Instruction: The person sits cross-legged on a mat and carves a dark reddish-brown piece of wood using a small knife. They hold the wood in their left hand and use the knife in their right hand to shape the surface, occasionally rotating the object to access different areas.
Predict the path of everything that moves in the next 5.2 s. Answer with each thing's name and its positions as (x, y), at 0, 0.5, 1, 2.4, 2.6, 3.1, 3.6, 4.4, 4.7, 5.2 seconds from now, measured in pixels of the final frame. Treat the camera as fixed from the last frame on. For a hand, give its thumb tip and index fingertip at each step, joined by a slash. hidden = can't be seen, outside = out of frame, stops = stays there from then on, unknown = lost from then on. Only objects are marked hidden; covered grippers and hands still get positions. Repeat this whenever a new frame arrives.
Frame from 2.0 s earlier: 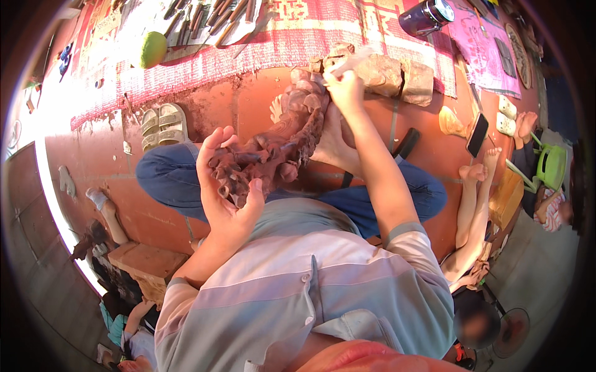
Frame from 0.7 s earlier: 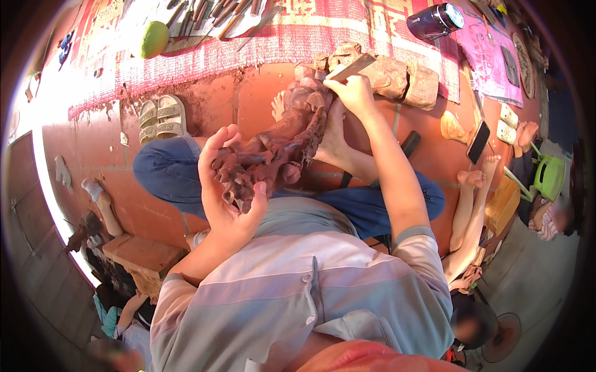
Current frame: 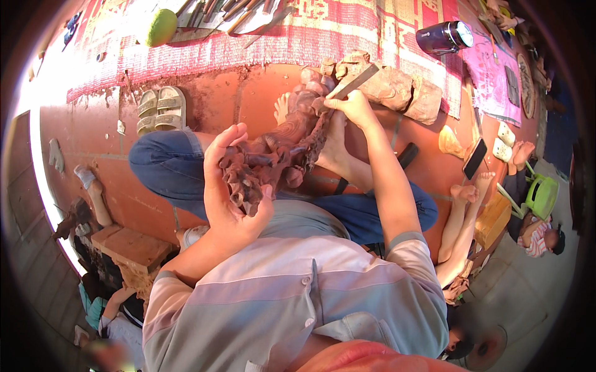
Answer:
dark reddish-brown wood carving: (284, 144) (285, 144) (282, 146) (276, 146) (280, 139) (270, 147) (279, 147) (276, 144) stops
small flat metal carving knife: (352, 83) (342, 74) (339, 75) (329, 78) (337, 75) (348, 80) (359, 90) (348, 79) (350, 83) (346, 80)
left hand: (263, 188)/(232, 134) (262, 188)/(231, 133) (263, 191)/(232, 133) (264, 188)/(232, 131) (269, 179)/(238, 119) (250, 208)/(217, 158) (255, 205)/(229, 161) (250, 204)/(216, 153) (250, 205)/(215, 152) (250, 202)/(215, 147)

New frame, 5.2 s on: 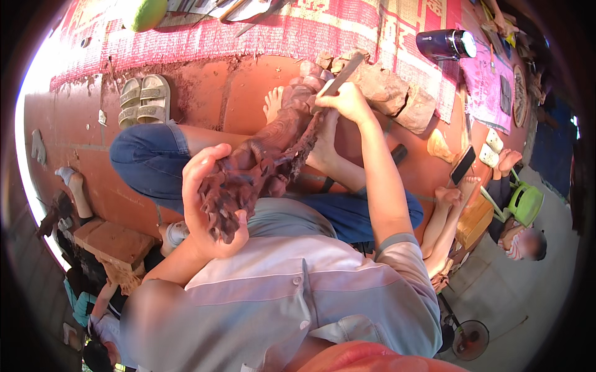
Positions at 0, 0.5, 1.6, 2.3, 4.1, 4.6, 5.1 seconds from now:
dark reddish-brown wood carving: (270, 149) (279, 149) (287, 142) (290, 158) (285, 153) (277, 150) (275, 151)
small flat metal carving knife: (341, 77) (345, 78) (359, 96) (355, 109) (372, 117) (346, 108) (352, 91)
left hand: (241, 211)/(204, 154) (238, 201)/(190, 142) (220, 188)/(204, 122) (193, 225)/(185, 148) (223, 229)/(184, 146) (221, 220)/(194, 157) (223, 220)/(199, 158)
right hand: (320, 99)/(321, 95) (317, 94)/(321, 92) (346, 93)/(329, 95) (350, 103)/(332, 97) (342, 105)/(343, 100) (322, 111)/(324, 106) (323, 104)/(324, 100)

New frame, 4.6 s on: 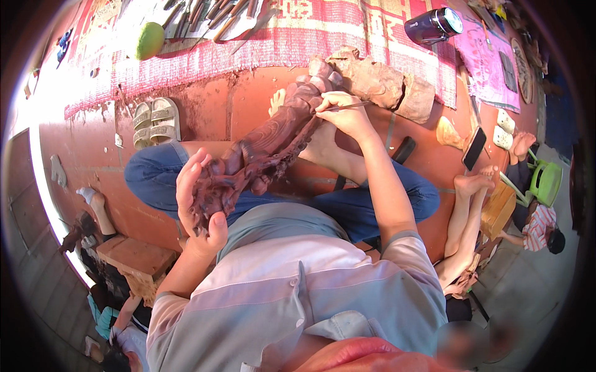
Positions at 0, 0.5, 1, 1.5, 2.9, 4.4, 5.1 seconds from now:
small flat metal carving knife: (343, 107) (346, 89) (342, 82) (339, 75) (349, 81) (344, 76) (342, 80)
right hand: (321, 113)/(322, 108) (320, 106)/(321, 102) (319, 105)/(321, 99) (319, 102)/(320, 96) stops

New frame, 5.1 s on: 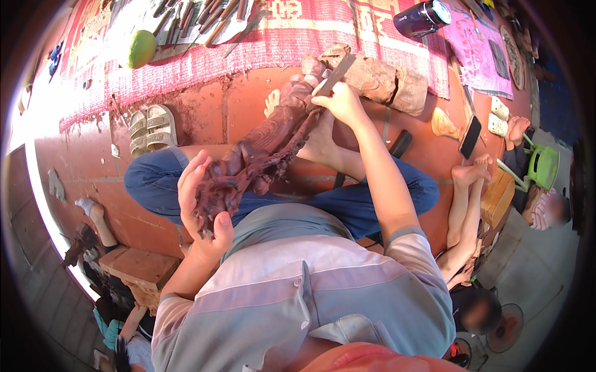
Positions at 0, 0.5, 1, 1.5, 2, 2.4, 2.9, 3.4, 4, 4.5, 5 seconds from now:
dark reddish-brown wood carving: (263, 146) (263, 148) (263, 150) (263, 148) (266, 149) (269, 149) (270, 150) (271, 150) (266, 154) (258, 155) (253, 154)
small flat metal carving knife: (334, 76) (336, 72) (321, 72) (314, 72) (335, 74) (337, 79) (331, 76) (327, 76) (326, 69) (306, 65) (295, 70)
right hand: (316, 99)/(317, 95) (315, 95)/(316, 89) (308, 98)/(311, 92) (307, 98)/(307, 91) (313, 96)/(315, 90) (313, 97)/(316, 92) (314, 96)/(316, 91) (310, 96)/(313, 91) (310, 95)/(313, 88) (305, 93)/(307, 86) (300, 91)/(303, 87)

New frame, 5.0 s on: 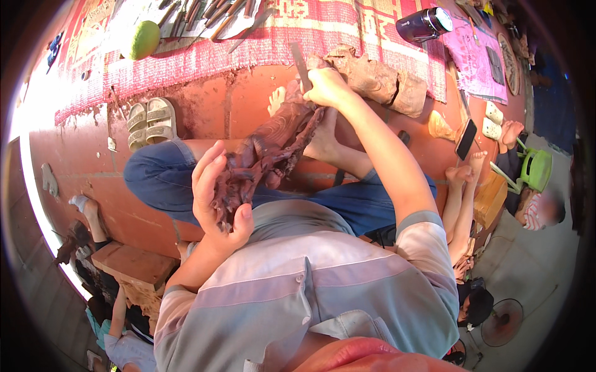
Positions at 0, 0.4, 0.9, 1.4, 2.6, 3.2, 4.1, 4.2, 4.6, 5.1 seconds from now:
dark reddish-brown wood carving: (267, 146) (267, 148) (269, 149) (269, 148) (269, 146) (272, 147) (268, 138) (268, 137) (275, 136) (276, 142)
small flat metal carving knife: (301, 68) (301, 67) (309, 65) (303, 66) (306, 64) (336, 74) (337, 85) (338, 77) (342, 79) (340, 96)
left hand: (246, 203)/(217, 156) (247, 201)/(217, 155) (245, 200)/(216, 154) (242, 199)/(215, 153) (245, 201)/(216, 156) (242, 199)/(213, 155) (246, 214)/(216, 161) (244, 214)/(213, 163) (250, 212)/(218, 161) (249, 189)/(226, 152)
right hand: (305, 89)/(308, 85) (307, 85)/(310, 83) (310, 86)/(311, 82) (309, 86)/(307, 85) (308, 88)/(309, 87) (317, 96)/(319, 92) (321, 101)/(321, 98) (321, 100)/(321, 96) (328, 100)/(328, 98) (326, 104)/(327, 99)

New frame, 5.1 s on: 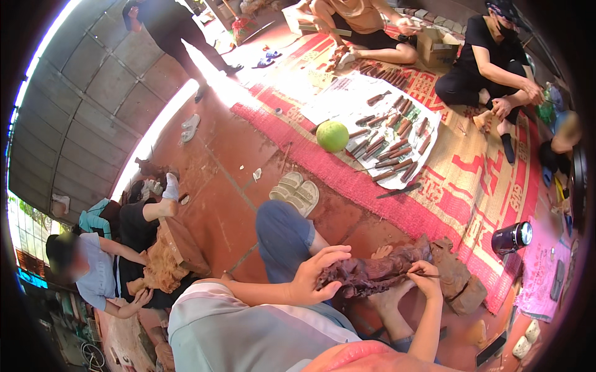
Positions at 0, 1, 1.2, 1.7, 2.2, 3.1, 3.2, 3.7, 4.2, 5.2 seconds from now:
dark reddish-brown wood carving: (374, 271) (373, 273) (371, 270) (371, 266) (370, 269) (372, 268) (371, 268) (367, 263) (366, 261) (371, 269)
small flat metal carving knife: (422, 274) (429, 265) (428, 259) (420, 273) (431, 256) (427, 262) (425, 264) (430, 259) (432, 268) (429, 260)
left hand: (338, 284)/(346, 255) (326, 288)/(334, 249) (325, 289)/(333, 249) (322, 295)/(331, 252) (320, 293)/(330, 251) (326, 290)/(335, 250) (325, 291)/(335, 250) (327, 297)/(338, 255) (331, 299)/(340, 258) (326, 289)/(334, 248)

